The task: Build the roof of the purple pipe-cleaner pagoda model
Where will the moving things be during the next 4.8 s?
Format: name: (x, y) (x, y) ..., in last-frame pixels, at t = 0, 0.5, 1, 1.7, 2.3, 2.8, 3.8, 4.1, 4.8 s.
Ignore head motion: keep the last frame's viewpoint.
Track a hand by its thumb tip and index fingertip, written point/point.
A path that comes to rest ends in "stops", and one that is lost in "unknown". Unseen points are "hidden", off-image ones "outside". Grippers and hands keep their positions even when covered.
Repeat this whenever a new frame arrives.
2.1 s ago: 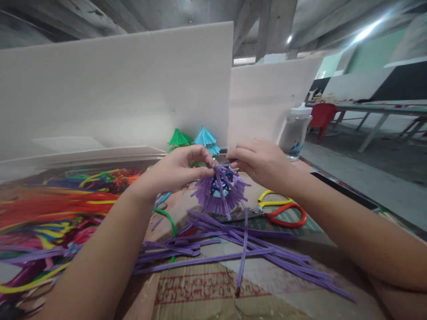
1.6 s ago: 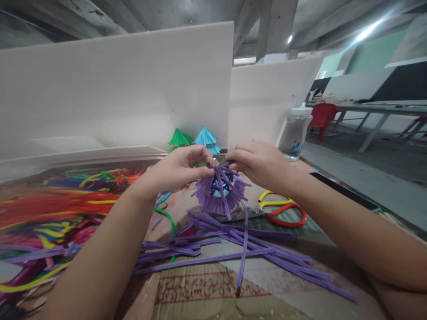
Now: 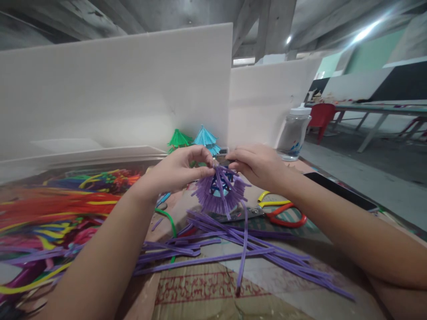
purple pipe-cleaner pagoda: (220, 189) (220, 189) (220, 189) (220, 190) (207, 180) (216, 183) (219, 189) stops
left hand: (215, 171)/(213, 168) (216, 171)/(212, 168) (217, 171)/(213, 169) (217, 171)/(213, 168) (203, 152)/(201, 152) (206, 160)/(206, 161) (210, 166)/(209, 161) (214, 169)/(211, 159) (215, 169)/(212, 161)
right hand: (227, 164)/(225, 163) (226, 166)/(224, 163) (227, 167)/(225, 164) (226, 169)/(225, 164) (243, 170)/(239, 166) (249, 184)/(244, 182) (228, 165)/(221, 157) (228, 166)/(221, 161) (228, 168)/(222, 167)

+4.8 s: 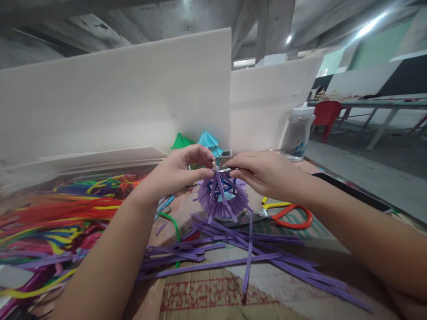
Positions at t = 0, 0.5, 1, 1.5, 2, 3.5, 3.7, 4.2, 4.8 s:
right hand: (230, 172)/(224, 170) (232, 171)/(225, 170) (232, 173)/(227, 175) (235, 172)/(229, 172) (233, 174)/(228, 175) (232, 170)/(227, 171) (232, 169)/(227, 169) (231, 170)/(225, 169) (236, 165)/(228, 159)

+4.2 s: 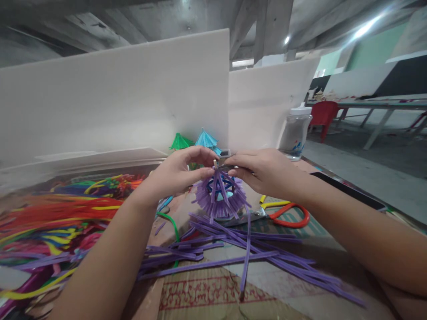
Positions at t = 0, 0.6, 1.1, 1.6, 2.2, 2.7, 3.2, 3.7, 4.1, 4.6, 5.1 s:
purple pipe-cleaner pagoda: (221, 194) (221, 192) (211, 183) (207, 185) (204, 184) stops
blue hot glue gun: hidden hidden (237, 162) (237, 162) (238, 164) (248, 133) (243, 168) (244, 164) stops
small pink craft knife: (227, 167) hidden hidden (245, 189) (245, 189) (245, 189) (245, 189) hidden hidden hidden hidden
left hand: (217, 171)/(218, 164) (215, 169)/(219, 164) (203, 155)/(199, 157) (202, 156)/(202, 158) (202, 155)/(202, 157) (200, 154)/(200, 157) (205, 157)/(206, 160) stops
right hand: (230, 170)/(224, 168) (234, 165)/(227, 158) (235, 182)/(232, 178) (248, 166)/(254, 166) (241, 169)/(243, 168) (240, 144)/(239, 142) (232, 179)/(239, 179) (233, 175)/(244, 181) (233, 175)/(241, 179) (231, 175)/(245, 189) (232, 174)/(245, 186)

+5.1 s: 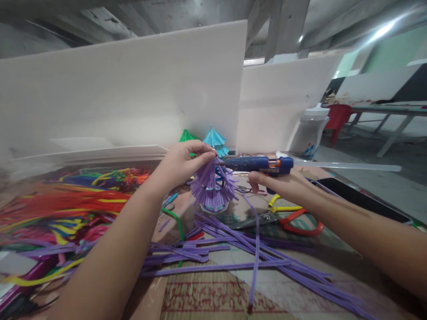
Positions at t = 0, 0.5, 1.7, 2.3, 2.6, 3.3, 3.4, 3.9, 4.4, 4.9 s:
blue hot glue gun: (258, 164) (257, 165) (255, 169) (253, 171) (254, 170) (253, 173) stops
right hand: (245, 174)/(257, 188) (245, 175)/(257, 187) (244, 182)/(246, 182) (242, 180)/(235, 174) (242, 182)/(235, 170) (242, 186)/(240, 182) (241, 188)/(238, 180) (237, 188)/(242, 185) (239, 190)/(242, 183) (240, 188)/(245, 179)

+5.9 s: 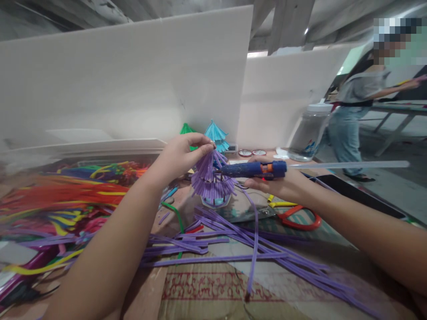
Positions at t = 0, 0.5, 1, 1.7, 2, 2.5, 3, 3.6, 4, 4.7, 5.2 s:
blue hot glue gun: (254, 170) (252, 172) (252, 171) (252, 173) (251, 175) (253, 172) (253, 169) (253, 170) (251, 171) (258, 146) (246, 157)
right hand: (240, 183)/(246, 174) (240, 185)/(246, 179) (241, 184)/(249, 174) (240, 186)/(249, 180) (241, 187)/(248, 181) (241, 185)/(248, 178) (240, 181)/(248, 173) (240, 183)/(248, 176) (243, 182)/(248, 175) (254, 154)/(258, 155) (249, 162)/(250, 159)

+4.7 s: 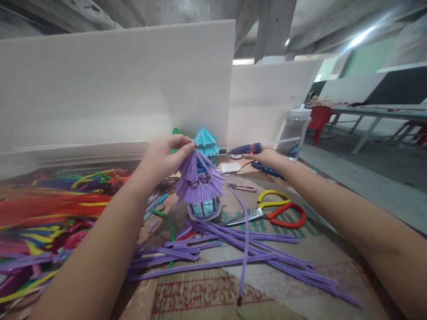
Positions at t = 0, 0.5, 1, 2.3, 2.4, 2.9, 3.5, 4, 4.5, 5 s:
purple pipe-cleaner pagoda: (200, 184) (203, 184) (205, 183) stops
blue hot glue gun: (246, 149) (236, 160) stops
long purple pipe cleaner: (247, 233) (247, 233) (247, 233) (291, 235) (285, 227) (262, 216) (260, 225) (225, 230) (241, 226) (254, 232)
left hand: (196, 146)/(196, 150) (201, 149)/(199, 153) (201, 148)/(201, 152) (202, 149)/(202, 153) (201, 149)/(201, 153) (206, 150)/(206, 154) (216, 148)/(210, 158) (218, 152)/(212, 162) (215, 147)/(211, 154) (207, 151)/(207, 149)
right hand: (243, 157)/(247, 158) (239, 165)/(240, 161) (243, 180)/(249, 184) (246, 191)/(238, 184) (254, 183)/(244, 177) (227, 161)/(235, 171) (222, 170)/(229, 177) (218, 173)/(222, 181) (222, 164)/(229, 180) (221, 178)/(234, 190)

